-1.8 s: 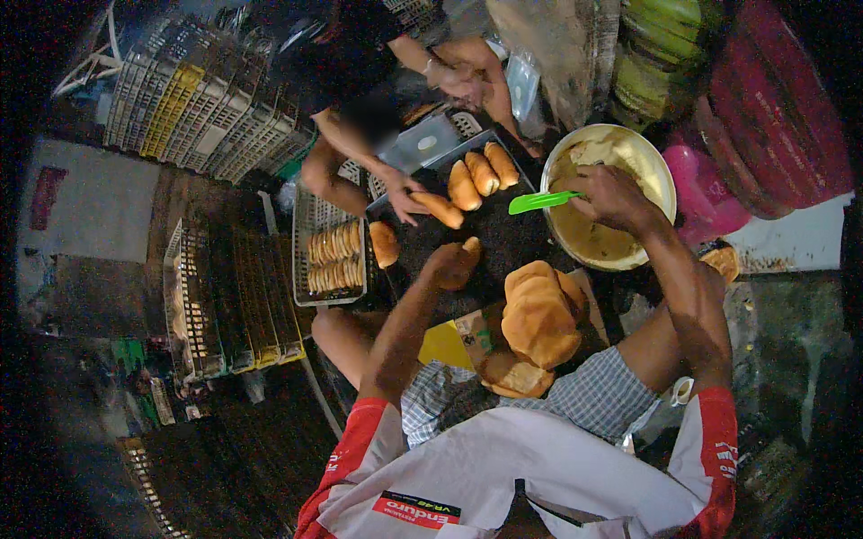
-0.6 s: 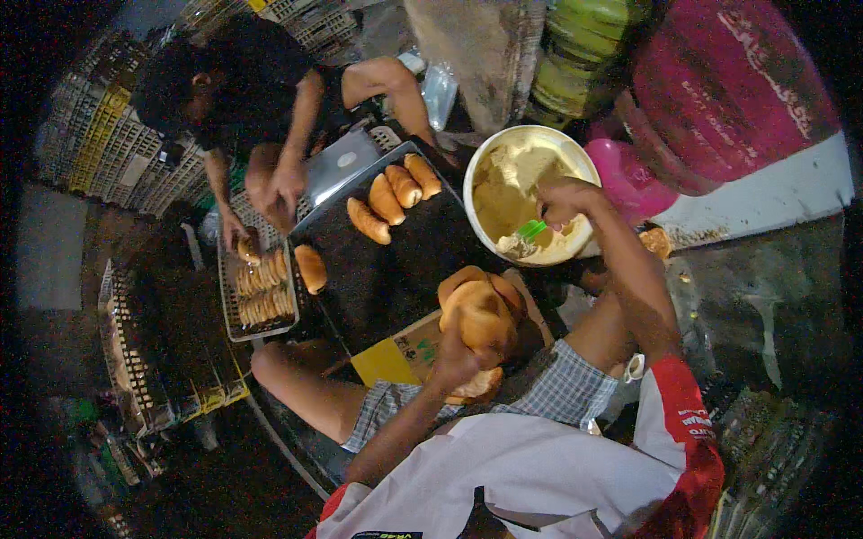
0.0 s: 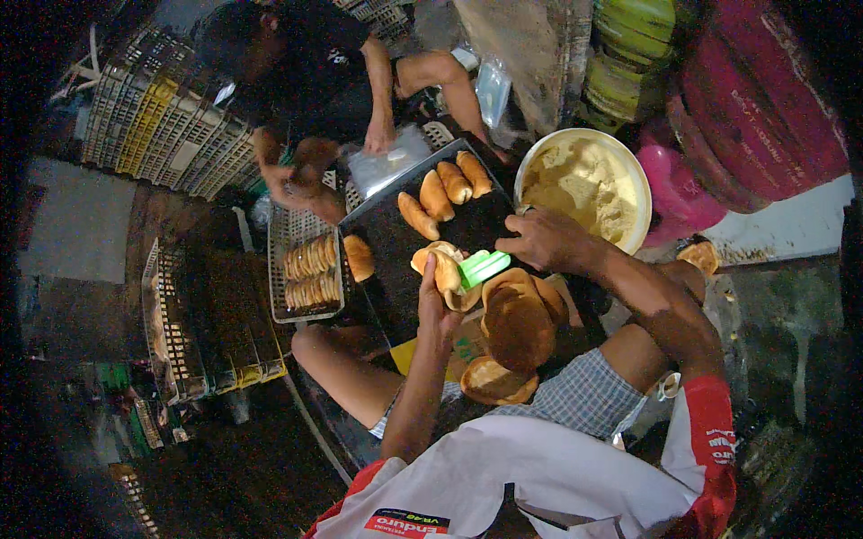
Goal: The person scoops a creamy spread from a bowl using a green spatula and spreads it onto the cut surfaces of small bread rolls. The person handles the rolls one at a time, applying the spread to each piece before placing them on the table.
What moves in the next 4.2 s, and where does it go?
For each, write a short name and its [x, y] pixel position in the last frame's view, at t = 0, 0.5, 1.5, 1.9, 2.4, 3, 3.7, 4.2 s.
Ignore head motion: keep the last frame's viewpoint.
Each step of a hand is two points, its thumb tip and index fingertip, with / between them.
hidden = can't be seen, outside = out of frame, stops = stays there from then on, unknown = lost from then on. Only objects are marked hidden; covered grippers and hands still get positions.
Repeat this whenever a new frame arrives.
green spatula: [485, 265] [495, 276] [550, 208] [581, 243] [523, 235] [483, 256] [510, 221] [525, 203]
golden bread roll: [445, 274] [431, 267] [419, 215] stops
golden bread roll: [519, 330] [519, 330] [519, 330] [527, 315] [491, 301] [453, 274] [440, 274] [393, 236]
left hand: [430, 256]/[452, 248] [438, 258]/[444, 251] [471, 249]/[453, 229] [527, 346]/[551, 307] [466, 277]/[498, 271] [432, 257]/[455, 251] [455, 272]/[449, 261] [388, 244]/[393, 242]
right hand: [519, 254]/[510, 247] [529, 263]/[525, 256] [575, 215]/[569, 208] [598, 231]/[595, 227] [552, 237]/[547, 234] [515, 252]/[500, 241] [550, 218]/[541, 207] [548, 208]/[536, 196]

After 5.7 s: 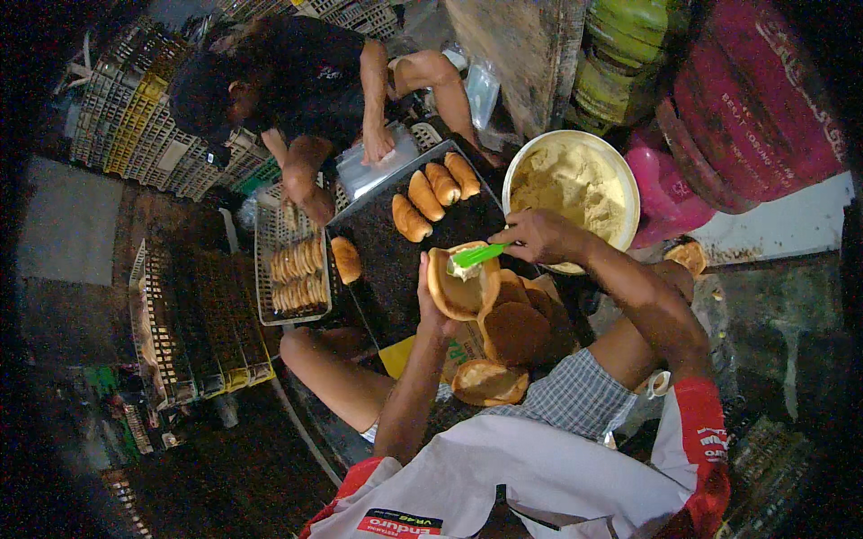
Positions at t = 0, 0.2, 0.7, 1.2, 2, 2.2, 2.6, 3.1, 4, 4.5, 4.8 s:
green spatula: [479, 255] [467, 267] [485, 235] [497, 222] [562, 201] [561, 208] [559, 228] [472, 268] [503, 223] [512, 191] [531, 184]
golden bread roll: [462, 280] [438, 278] [392, 266] [413, 271] [406, 217] stops
golden bread roll: [514, 331] [514, 331] [514, 331] [514, 331] [524, 325] [528, 327] [459, 311] [439, 284] [423, 284] [375, 231] [432, 187]
left hand: [424, 251]/[464, 247] [414, 250]/[439, 248] [396, 260]/[403, 248] [421, 279]/[420, 268] [520, 342]/[531, 306] [526, 344]/[545, 313] [423, 278]/[472, 270] [417, 246]/[456, 248] [430, 271]/[421, 259] [383, 244]/[379, 239] [511, 327]/[510, 282]
right hand: [512, 252]/[502, 242] [506, 258]/[490, 248] [523, 234]/[516, 224] [528, 223]/[522, 212] [564, 212]/[568, 213] [572, 223]/[577, 222] [582, 221]/[585, 220] [507, 261]/[493, 251] [541, 221]/[530, 211] [550, 198]/[539, 184] [563, 192]/[560, 184]

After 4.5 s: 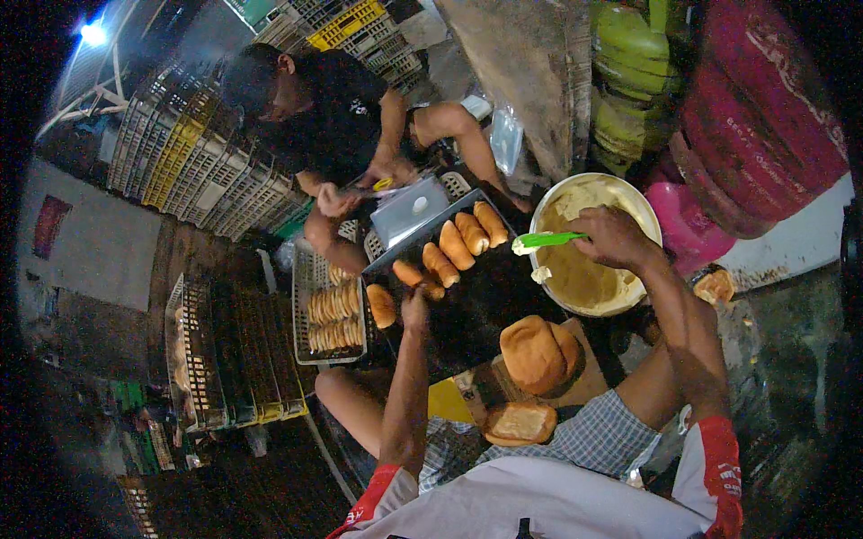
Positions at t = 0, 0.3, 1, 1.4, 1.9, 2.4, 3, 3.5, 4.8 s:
green spatula: [546, 240] [564, 231] [581, 227] [576, 221] [593, 219] [584, 257] [577, 273] [499, 300] [590, 240]
golden bread roll: [418, 279] [459, 248] [459, 248] [459, 248] [459, 248] hidden hidden hidden hidden
golden bread roll: [533, 354] [533, 354] [515, 288] [566, 274] [553, 313] [476, 339] [483, 335] [478, 312] [448, 261]
left hand: [429, 290]/[424, 285] [548, 370]/[548, 326] [510, 299]/[503, 281] [567, 294]/[538, 260] [546, 301]/[558, 294] [448, 329]/[489, 300] [436, 326]/[470, 313] [453, 296]/[478, 287] [528, 317]/[508, 285]
right hand: [581, 245]/[571, 232] [595, 237]/[592, 230] [603, 234]/[604, 229] [601, 230]/[601, 224] [612, 230]/[618, 228] [603, 266]/[604, 264] [591, 276]/[585, 274] [536, 294]/[517, 281] [615, 249]/[612, 246]

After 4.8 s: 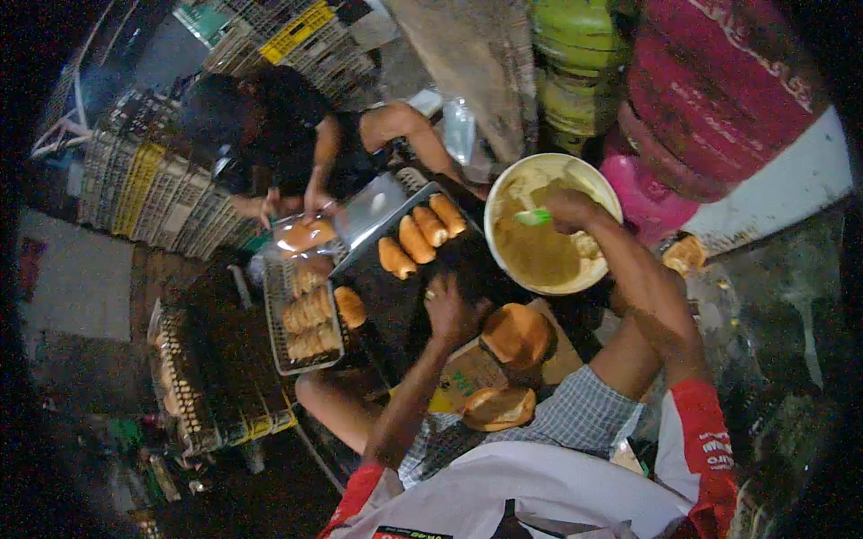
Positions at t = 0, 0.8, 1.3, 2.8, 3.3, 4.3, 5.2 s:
green spatula: [535, 217] [504, 254] [450, 283] [536, 217] [524, 232] [508, 242] [443, 290]
golden bread roll: [516, 336] [457, 309] [428, 298] [382, 255] stops
split golden bread roll: [499, 407] [499, 407] [499, 407] [509, 405] [471, 362] [446, 312] [421, 308]
left hand: [483, 302]/[457, 272] [428, 296]/[465, 285] [407, 289]/[428, 280] [502, 410]/[499, 380] [462, 358]/[450, 343] [394, 309]/[445, 284] [404, 305]/[429, 291]
right hand: [562, 222]/[559, 220] [529, 254]/[530, 253] [482, 273]/[461, 266] [544, 226]/[545, 222] [538, 229]/[542, 234] [525, 247]/[540, 243] [481, 278]/[459, 269]

